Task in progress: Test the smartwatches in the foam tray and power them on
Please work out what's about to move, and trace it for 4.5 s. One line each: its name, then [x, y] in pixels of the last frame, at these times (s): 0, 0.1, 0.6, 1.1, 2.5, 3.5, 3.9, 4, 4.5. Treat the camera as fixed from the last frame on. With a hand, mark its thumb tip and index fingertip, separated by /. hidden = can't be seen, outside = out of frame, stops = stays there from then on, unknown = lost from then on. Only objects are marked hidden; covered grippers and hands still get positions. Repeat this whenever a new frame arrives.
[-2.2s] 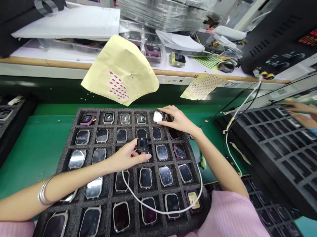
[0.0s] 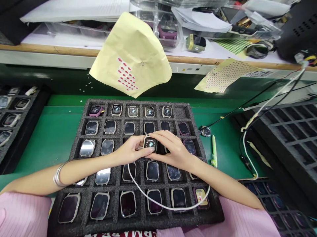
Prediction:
silver smartwatch: [150, 144] [150, 144] [151, 147] [179, 118] [180, 113] stops
purple smartwatch: [184, 128] [184, 128] [184, 128] hidden [150, 142] [151, 148] [189, 126] [187, 128] hidden
right hand: [148, 155]/[147, 136] [148, 155]/[148, 137] [149, 156]/[150, 139] [174, 124]/[176, 115] [151, 148]/[146, 138] [149, 157]/[148, 143] [184, 133]/[184, 121] [187, 133]/[185, 123] [166, 133]/[165, 123]

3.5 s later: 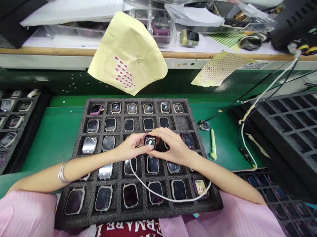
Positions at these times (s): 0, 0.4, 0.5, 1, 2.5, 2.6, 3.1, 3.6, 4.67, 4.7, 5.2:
black charging dock with white cable: hidden [152, 138] [152, 139] [152, 137] hidden hidden hidden hidden [129, 139] [128, 139] hidden
purple smartwatch: [150, 142] [186, 119] [185, 122] hidden [183, 122] stops
silver smartwatch: [164, 122] [164, 122] [164, 122] [165, 123] [148, 140] [148, 140] [149, 142] [149, 140] hidden hidden [163, 122]
silver smartwatch: [148, 124] [148, 124] [148, 124] [148, 124] [148, 124] [148, 124] [148, 124] [148, 124] [149, 123] [149, 123] [125, 143]
left hand: [155, 147]/[155, 144] [158, 149]/[158, 141] [158, 149]/[158, 141] [157, 149]/[157, 143] [154, 145]/[149, 144] [154, 145]/[149, 144] [154, 147]/[153, 145] [153, 145]/[151, 145] [132, 152]/[134, 145] [132, 152]/[133, 145] [130, 152]/[132, 147]
right hand: [149, 150]/[147, 137] [182, 127]/[182, 115] [185, 127]/[183, 117] [165, 128]/[164, 119] [147, 148]/[146, 133] [148, 148]/[146, 133] [148, 150]/[147, 138] [148, 150]/[148, 137] [148, 128]/[144, 119] [148, 128]/[145, 119] [125, 151]/[120, 136]

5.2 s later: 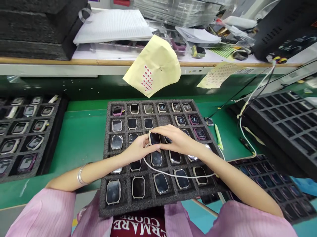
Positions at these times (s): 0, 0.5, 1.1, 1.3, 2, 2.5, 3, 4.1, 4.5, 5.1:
black charging dock with white cable: hidden hidden hidden hidden [153, 137] [140, 138] hidden hidden hidden [135, 149]
silver smartwatch: [155, 138] [152, 139] [152, 142] [153, 142] [162, 126] [163, 122] [164, 120] stops
silver smartwatch: [149, 123] [149, 123] [149, 123] [149, 123] [149, 123] [148, 122] [140, 139] [139, 141] [140, 140] hidden
left hand: [163, 144]/[159, 142] [159, 142]/[157, 142] [157, 144]/[157, 143] [157, 144]/[158, 142] [160, 147]/[157, 141] [148, 146]/[147, 140] [147, 147]/[146, 139] [144, 144]/[144, 143] [146, 146]/[145, 141] [142, 157]/[139, 153]
right hand: [155, 146]/[149, 133] [152, 148]/[147, 132] [154, 149]/[149, 133] [154, 149]/[149, 134] [160, 133]/[159, 121] [151, 128]/[150, 120] [145, 144]/[139, 133] [140, 148]/[137, 134] [142, 145]/[139, 132] [137, 128]/[136, 121]

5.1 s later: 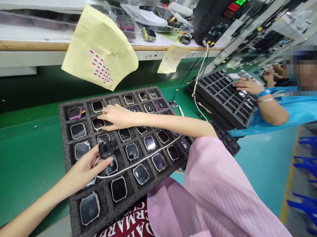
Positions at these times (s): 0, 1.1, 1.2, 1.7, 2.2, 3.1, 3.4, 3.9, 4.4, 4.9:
black charging dock with white cable: [105, 149] hidden hidden hidden hidden [84, 157] [75, 158] [75, 160] [64, 164] [66, 163]
silver smartwatch: [99, 123] [97, 144] [97, 145] [98, 145] [100, 148] hidden hidden [90, 124] stops
silver smartwatch: [78, 130] [78, 130] [78, 130] [78, 130] [78, 130] [77, 127] [75, 126] [85, 153] [85, 162] [90, 161]
left hand: [114, 156]/[112, 152] [105, 146]/[105, 142] [105, 148]/[106, 143] [105, 148]/[108, 144] [106, 151]/[107, 148] [93, 166]/[93, 162] [86, 166]/[86, 164] [91, 165]/[91, 153] [82, 168]/[77, 158] [86, 166]/[78, 163]
right hand: [105, 125]/[102, 118] [102, 151]/[95, 140] [103, 153]/[95, 140] [104, 153]/[95, 140] [101, 156]/[97, 143] [82, 131]/[81, 121] [78, 132]/[76, 121] [86, 161]/[78, 153] [86, 173]/[80, 162] [84, 175]/[78, 163]

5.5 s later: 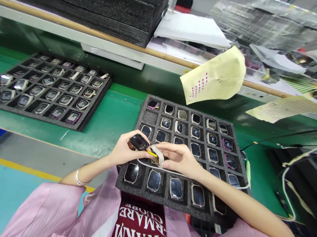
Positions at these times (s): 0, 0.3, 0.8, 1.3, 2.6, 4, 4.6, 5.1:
black charging dock with white cable: [139, 142] [141, 147] [146, 142] hidden hidden [151, 148] [146, 149] [145, 149]
silver smartwatch: [157, 155] [156, 164] [161, 148] [154, 147] [153, 149] [153, 118] stops
silver smartwatch: [146, 131] [146, 131] [146, 131] [146, 131] [146, 131] [146, 131] [154, 131] [155, 146]
left hand: [153, 156]/[146, 143] [155, 165]/[146, 148] [161, 154]/[152, 148] [157, 164]/[159, 152] [159, 157]/[158, 154] [158, 166]/[155, 156] [153, 166]/[151, 157] [154, 162]/[153, 151]
right hand: [161, 165]/[152, 147] [159, 180]/[150, 155] [168, 150]/[158, 146] [156, 155]/[152, 141] [155, 155]/[151, 143] [153, 122]/[153, 114] [152, 140]/[151, 131] [155, 155]/[153, 143]

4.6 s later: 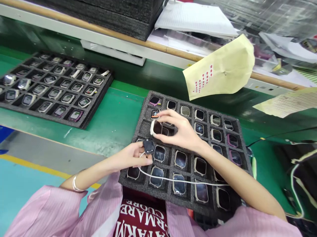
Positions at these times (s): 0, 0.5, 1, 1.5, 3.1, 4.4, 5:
black charging dock with white cable: [149, 146] [147, 146] [143, 143] [148, 147] hidden hidden [153, 152]
silver smartwatch: [156, 128] [157, 142] [158, 153] [156, 174] [150, 159] [152, 153] [150, 130]
left hand: [155, 162]/[154, 154] [157, 159]/[155, 148] [155, 155]/[148, 148] [156, 178]/[152, 152] [162, 176]/[152, 169] [160, 156]/[153, 159] [161, 164]/[161, 157]
right hand: [154, 137]/[153, 127] [158, 151]/[156, 140] [161, 159]/[153, 149] [161, 193]/[150, 162] [154, 171]/[152, 152] [154, 161]/[152, 146] [161, 137]/[163, 130]

